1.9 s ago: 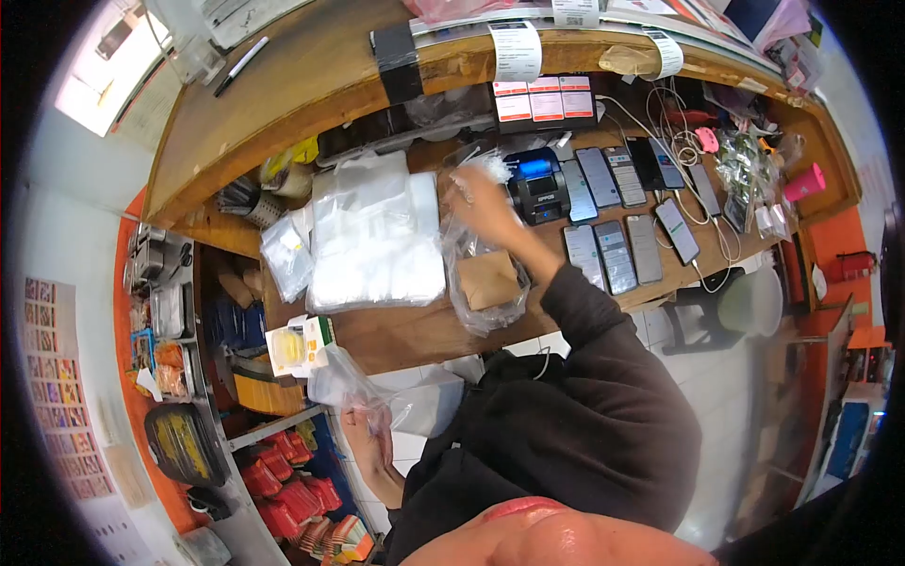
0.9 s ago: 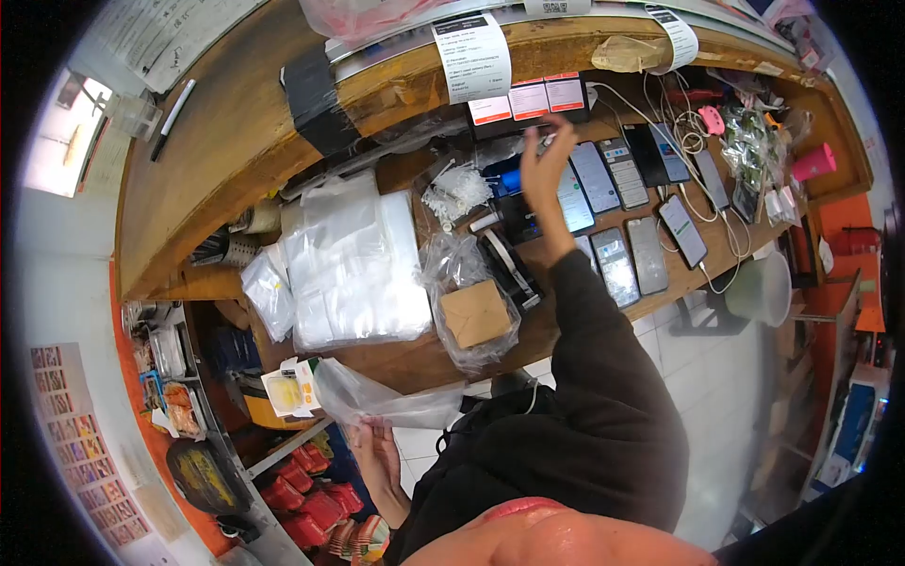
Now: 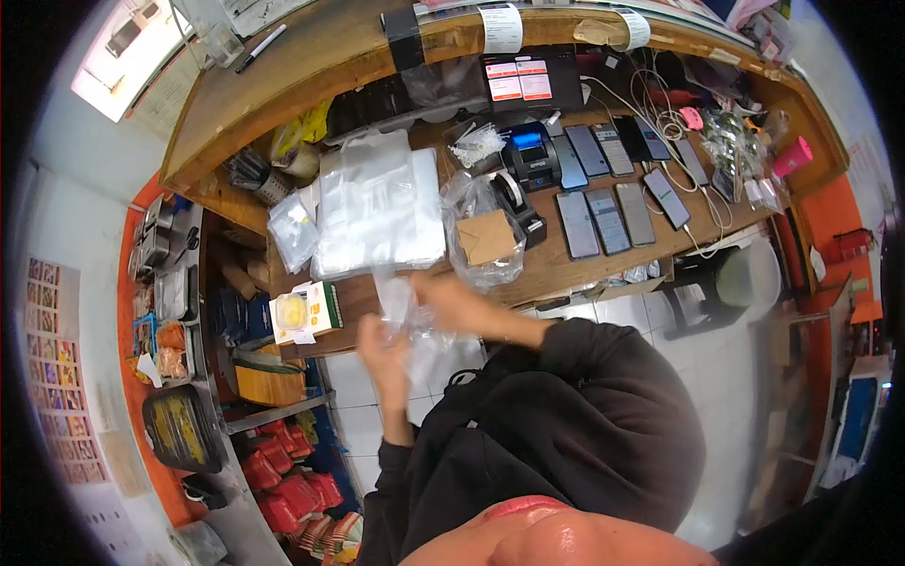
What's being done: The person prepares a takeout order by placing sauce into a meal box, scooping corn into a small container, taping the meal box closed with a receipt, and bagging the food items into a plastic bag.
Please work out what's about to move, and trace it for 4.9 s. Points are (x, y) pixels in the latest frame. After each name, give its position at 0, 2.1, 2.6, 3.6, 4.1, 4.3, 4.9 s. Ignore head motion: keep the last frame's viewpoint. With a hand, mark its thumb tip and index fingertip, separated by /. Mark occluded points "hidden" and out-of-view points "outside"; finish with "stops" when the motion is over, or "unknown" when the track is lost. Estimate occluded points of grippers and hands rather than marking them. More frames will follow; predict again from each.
clear plastic carrier bag: (414, 333) (382, 428) (360, 383) (390, 321) (394, 302) (398, 311) (362, 330)
white and orange meal box: (304, 311) (304, 311) (304, 311) (304, 311) (298, 318) (290, 310) (359, 305)
small container of corn: (291, 311) (291, 311) (291, 311) (291, 311) (287, 313) (277, 304) (345, 298)
left hand: (392, 321)/(382, 336) (356, 491)/(361, 491) (272, 428)/(293, 418) (351, 315)/(358, 315) (362, 326)/(368, 316) (362, 327)/(369, 321) (314, 305)/(324, 303)
right hand: (425, 314)/(427, 301) (406, 400)/(403, 406) (411, 307)/(409, 324) (306, 315)/(303, 295) (311, 332)/(278, 293) (301, 320)/(268, 285) (356, 332)/(343, 277)

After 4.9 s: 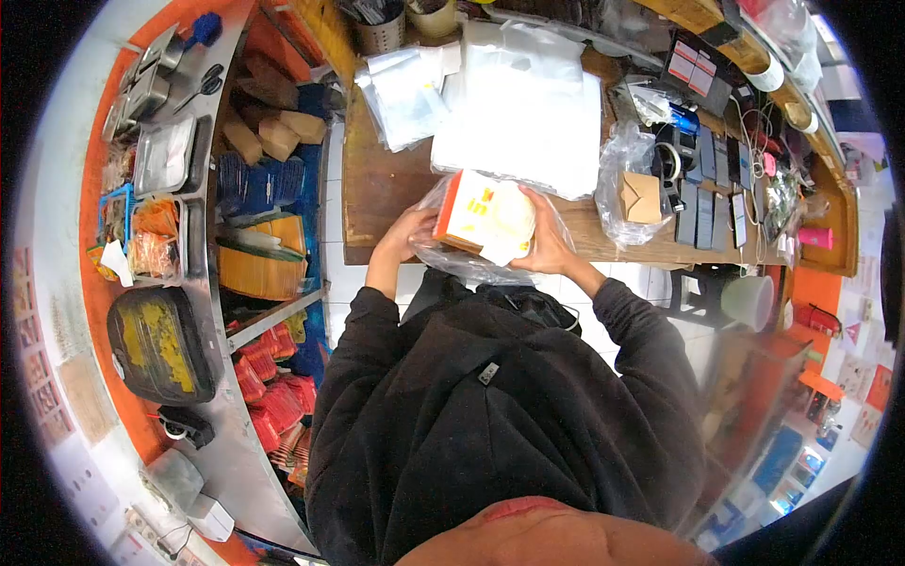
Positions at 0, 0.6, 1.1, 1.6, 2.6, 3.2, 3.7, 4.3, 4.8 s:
clear plastic carrier bag: (481, 248) (485, 225) (512, 223) (512, 223) (512, 223) (512, 223) (512, 223) (512, 223) (486, 216)
printed paper receipt: (765, 75) (765, 75) (765, 75) (765, 75) (802, 114) (788, 72) (748, 60) (761, 91) (660, 72)
flat clear plastic bag: (519, 106) (519, 106) (519, 106) (526, 89) (544, 84) (536, 81) (527, 75) (487, 105) (522, 97)
left hand: (431, 204)/(440, 203) (435, 179)/(441, 177) (567, 65)/(565, 56) (549, 65)/(546, 62) (571, 56)/(572, 53) (559, 37)/(556, 36) (525, 68)/(520, 65) (474, 119)/(477, 93) (441, 197)/(422, 181)
right hand: (510, 261)/(521, 190) (525, 255)/(515, 189) (591, 152)/(590, 139) (713, 104)/(709, 97) (826, 124)/(833, 116) (811, 102)/(817, 82) (764, 76)/(775, 59) (718, 57)/(736, 28) (496, 176)/(483, 158)

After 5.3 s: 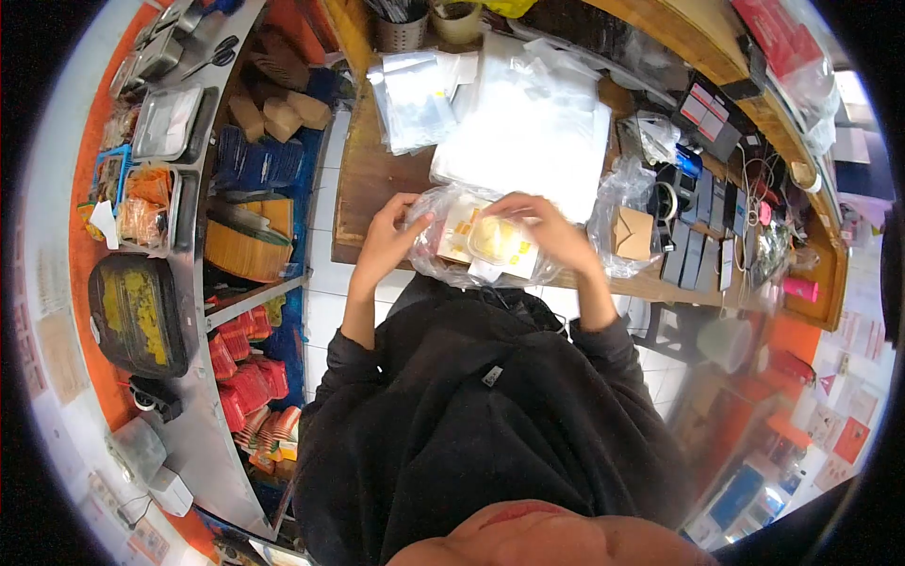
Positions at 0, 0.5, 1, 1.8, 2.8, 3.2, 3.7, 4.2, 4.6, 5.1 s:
clear plastic carrier bag: (478, 241) (485, 232) (512, 239) (501, 235) (507, 255) (446, 232) (461, 229) (462, 220) (498, 231) (464, 209)
white and orange meal box: (488, 238) (488, 238) (496, 231) (497, 236) (494, 241) (433, 232) (439, 232) (448, 225) (466, 223) (472, 220)
small container of corn: (496, 236) (509, 240) (527, 259) hidden hidden hidden hidden hidden hidden hidden
thin white cable tie: hidden hidden hidden hidden hidden (659, 134) (517, 192) (500, 224) (425, 233) (465, 239)
left hand: (430, 214)/(425, 202) (407, 231)/(403, 198) (457, 247)/(478, 226) (494, 243)/(502, 221) (556, 250)/(561, 227) (478, 221)/(476, 199) (478, 218)/(484, 204) (490, 214)/(496, 206) (504, 231)/(509, 216) (467, 197)/(474, 195)
right hand: (510, 228)/(493, 217) (607, 259)/(622, 248) (661, 258)/(654, 237) (617, 268)/(629, 233) (643, 131)/(646, 128) (659, 130)/(663, 133) (515, 199)/(521, 197) (508, 231)/(508, 227) (444, 266)/(436, 261) (473, 234)/(473, 231)

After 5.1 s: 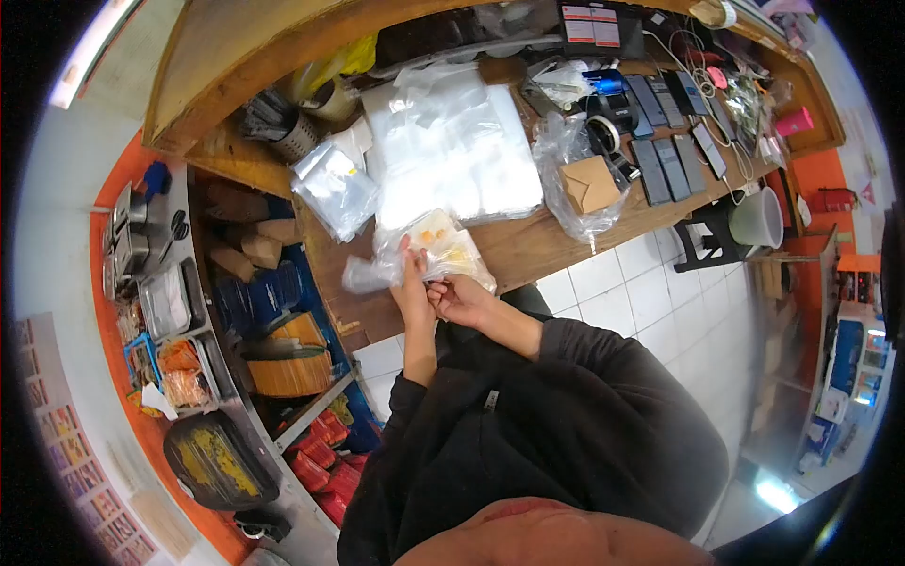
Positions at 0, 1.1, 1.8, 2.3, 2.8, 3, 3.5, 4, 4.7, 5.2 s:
clear plastic carrier bag: (424, 255) (432, 260) (430, 261) (429, 259) (446, 267) (447, 271) (463, 240) (458, 251) (405, 295) (417, 254)
white and orange meal box: (450, 255) (456, 258) (456, 262) (456, 259) (460, 270) (463, 275) (467, 258) (461, 257) (418, 292) (432, 263)
thin white cable tie: (428, 283) (458, 268) (444, 254) (442, 258) (449, 224) (449, 224) hidden hidden hidden hidden
left hand: (404, 250)/(412, 244) (430, 252)/(426, 250) (433, 257)/(426, 247) (433, 255)/(429, 250) (448, 266)/(431, 243) (445, 274)/(432, 248) (479, 170)/(447, 173) (493, 194)/(429, 233) (375, 304)/(379, 296) (399, 238)/(408, 240)
right hand: (434, 274)/(431, 273) (469, 267)/(473, 267) (453, 256)/(454, 252) (452, 259)/(452, 253) (452, 237)/(449, 230) (464, 217)/(462, 210) (551, 197)/(545, 168) (595, 128)/(587, 116) (597, 142)/(589, 139) (630, 131)/(622, 126)

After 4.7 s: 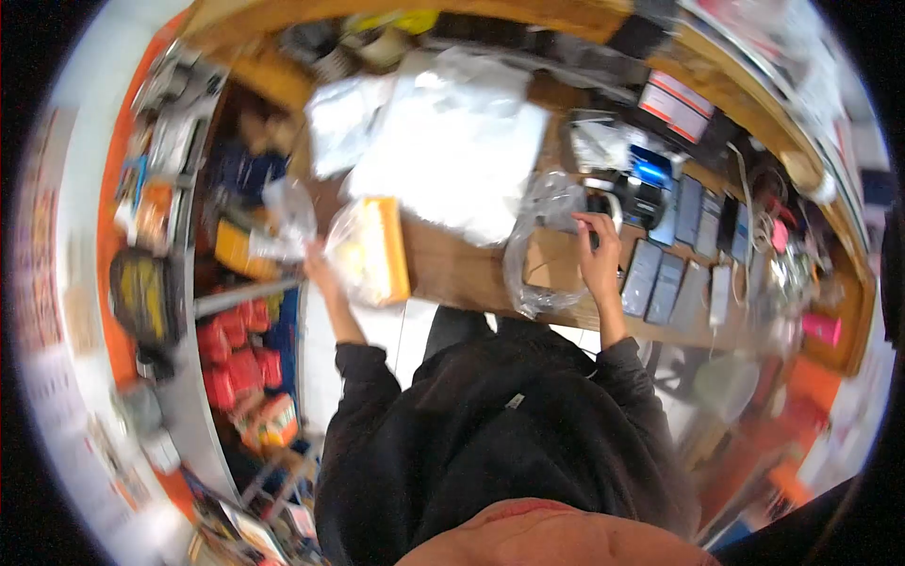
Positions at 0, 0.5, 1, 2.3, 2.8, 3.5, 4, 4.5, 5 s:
clear plastic carrier bag: (353, 248) (376, 221) (397, 212) (403, 226) (403, 226) (384, 218) (433, 241) hidden (848, 106)
white and orange meal box: (371, 250) (390, 234) (401, 224) (402, 227) (402, 227) (402, 226) (425, 251) hidden (843, 118)
printed paper receipt: hidden hidden (639, 125) (595, 309) (565, 330) (383, 229) (712, 206) hidden hidden
left hand: (308, 246)/(319, 240) (344, 205)/(357, 209) (441, 271)/(411, 250) (601, 305)/(602, 299) (553, 315)/(550, 311) (357, 211)/(351, 195) (434, 207)/(436, 197) (465, 248)/(475, 212) (387, 415)/(395, 379)
right hand: (582, 224)/(577, 216) (627, 233)/(622, 224) (645, 129)/(654, 132) (615, 333)/(600, 337) (582, 347)/(570, 334) (412, 248)/(425, 198) (429, 231)/(424, 212) unknown

